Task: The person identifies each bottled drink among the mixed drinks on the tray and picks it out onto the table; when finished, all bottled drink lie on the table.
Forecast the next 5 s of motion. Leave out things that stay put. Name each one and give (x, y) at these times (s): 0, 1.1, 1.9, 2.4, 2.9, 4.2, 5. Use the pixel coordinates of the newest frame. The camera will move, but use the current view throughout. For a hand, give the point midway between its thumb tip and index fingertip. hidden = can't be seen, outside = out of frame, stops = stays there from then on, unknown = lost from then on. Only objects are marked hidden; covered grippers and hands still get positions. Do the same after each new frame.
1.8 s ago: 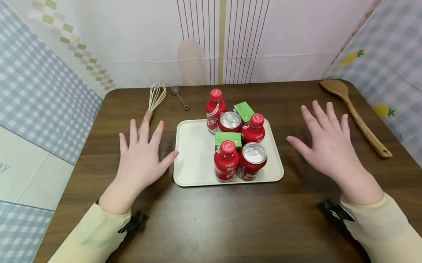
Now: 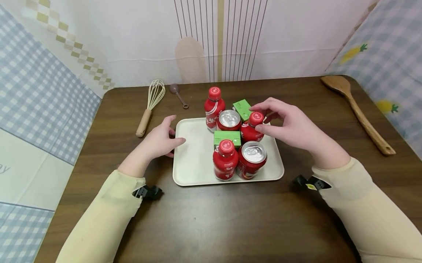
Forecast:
red drink bottle: (252, 129) (252, 129) (252, 129) (252, 129) (252, 128) (252, 128) (282, 110)
right hand: (256, 120) (255, 120) (254, 121) (255, 124) (254, 123) (253, 125) (288, 97)

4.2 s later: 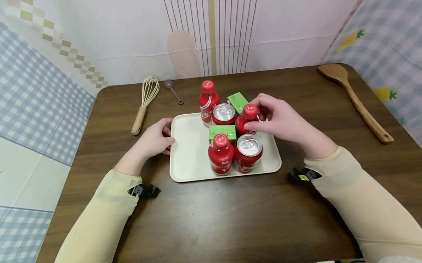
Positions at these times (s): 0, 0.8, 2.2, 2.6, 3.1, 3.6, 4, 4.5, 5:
red drink bottle: (247, 122) (275, 102) (285, 99) stops
right hand: (248, 119) (283, 89) (293, 81) (302, 69) (246, 119) (224, 145) (222, 146) stops

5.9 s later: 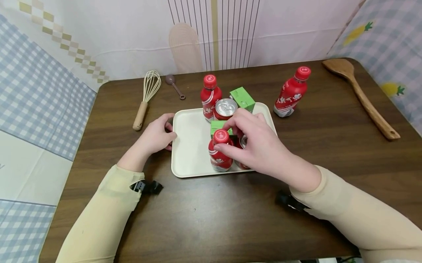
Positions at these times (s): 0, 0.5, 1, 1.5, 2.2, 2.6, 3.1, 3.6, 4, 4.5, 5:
red drink bottle: (221, 152) (221, 152) (221, 152) (222, 152) (222, 152) (222, 152) (223, 154) (225, 150) (227, 158) (253, 182) (294, 166)
right hand: (223, 140) (221, 140) (222, 140) (221, 143) (221, 144) (222, 144) (224, 148) (226, 146) (229, 151) (262, 176) (306, 154)

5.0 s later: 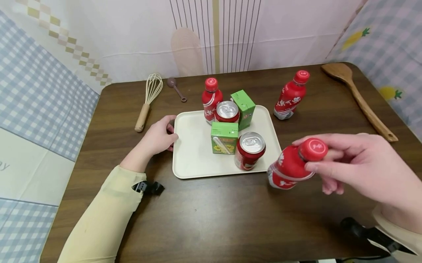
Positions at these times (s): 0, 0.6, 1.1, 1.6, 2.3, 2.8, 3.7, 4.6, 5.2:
red drink bottle: (293, 167) (309, 132) (304, 122) (301, 120) (285, 137) stops
right hand: (305, 155) (324, 121) (314, 109) (310, 111) (308, 94) (235, 70) (211, 87) (211, 88) (210, 90)

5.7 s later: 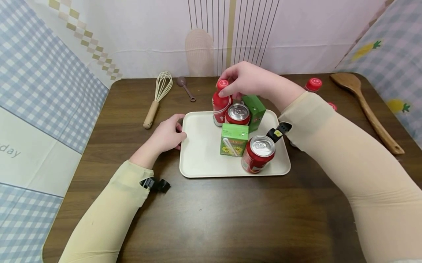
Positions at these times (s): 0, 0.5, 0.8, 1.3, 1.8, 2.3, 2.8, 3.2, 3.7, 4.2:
red drink bottle: (222, 104) (222, 104) (222, 104) (223, 104) (222, 104) (220, 103) (216, 100) (211, 111) (209, 133) (243, 173)
right hand: (221, 91) (220, 90) (221, 90) (221, 91) (221, 92) (220, 89) (215, 86) (211, 98) (211, 122) (249, 166)

